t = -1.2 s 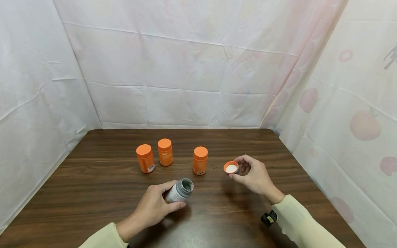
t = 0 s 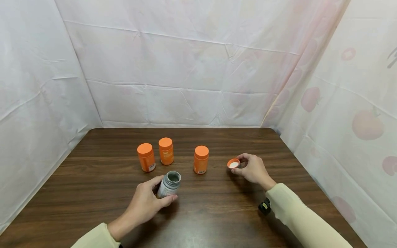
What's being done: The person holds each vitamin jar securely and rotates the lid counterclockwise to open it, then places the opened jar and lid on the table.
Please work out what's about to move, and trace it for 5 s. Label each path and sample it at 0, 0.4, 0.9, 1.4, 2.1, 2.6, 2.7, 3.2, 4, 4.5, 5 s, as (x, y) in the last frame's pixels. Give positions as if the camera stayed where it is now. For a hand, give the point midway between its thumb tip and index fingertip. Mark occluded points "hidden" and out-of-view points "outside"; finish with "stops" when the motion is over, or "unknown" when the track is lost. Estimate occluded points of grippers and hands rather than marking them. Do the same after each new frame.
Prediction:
open silver vitamin jar: (169, 185) (166, 183) (161, 181) (157, 179) (148, 176) (142, 175) (140, 174) (135, 171) (126, 168) (120, 165) (117, 166)
left hand: (173, 190) (169, 189) (164, 186) (158, 184) (149, 179) (142, 177) (141, 176) (134, 173) (124, 168) (117, 166) (114, 167)
right hand: (234, 166) (233, 168) (235, 171) (235, 170) (230, 166) (226, 172) (225, 173) (221, 179) (218, 186) stops

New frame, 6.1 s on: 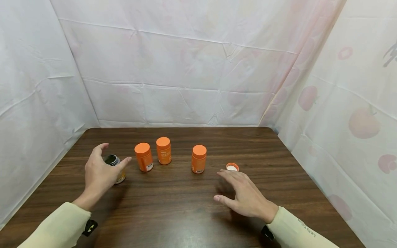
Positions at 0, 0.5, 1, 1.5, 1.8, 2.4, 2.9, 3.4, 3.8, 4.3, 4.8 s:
left hand: (115, 151) (127, 151) (136, 159) (139, 164) (139, 163) (139, 161) (141, 158) (142, 157) (142, 156) (143, 159) (144, 160)
right hand: (215, 186) (216, 186) (216, 187) (215, 188) (214, 190) (212, 192) (213, 194) (213, 196) unknown

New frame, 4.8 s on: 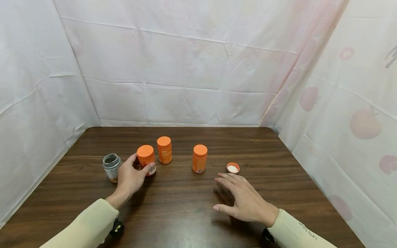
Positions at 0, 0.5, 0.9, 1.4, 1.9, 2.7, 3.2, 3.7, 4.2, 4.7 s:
orange vitamin jar with lid: (147, 159) (150, 163) (155, 166) (159, 171) (164, 176) (171, 182) (176, 185) (179, 188) (183, 191) (187, 193)
left hand: (145, 159) (149, 163) (154, 167) (159, 172) (165, 177) (171, 184) (177, 188) (180, 191) (185, 193) (189, 197)
right hand: (214, 194) (214, 194) (214, 192) (213, 192) (212, 193) (210, 192) (210, 191) (209, 189) (206, 191) (202, 193)

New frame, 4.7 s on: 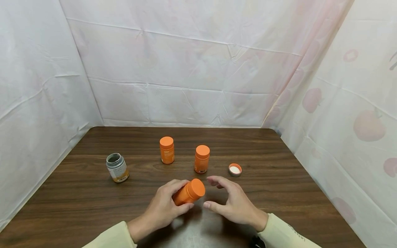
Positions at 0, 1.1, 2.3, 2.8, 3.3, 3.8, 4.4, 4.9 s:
right hand: (204, 193) (198, 195) stops

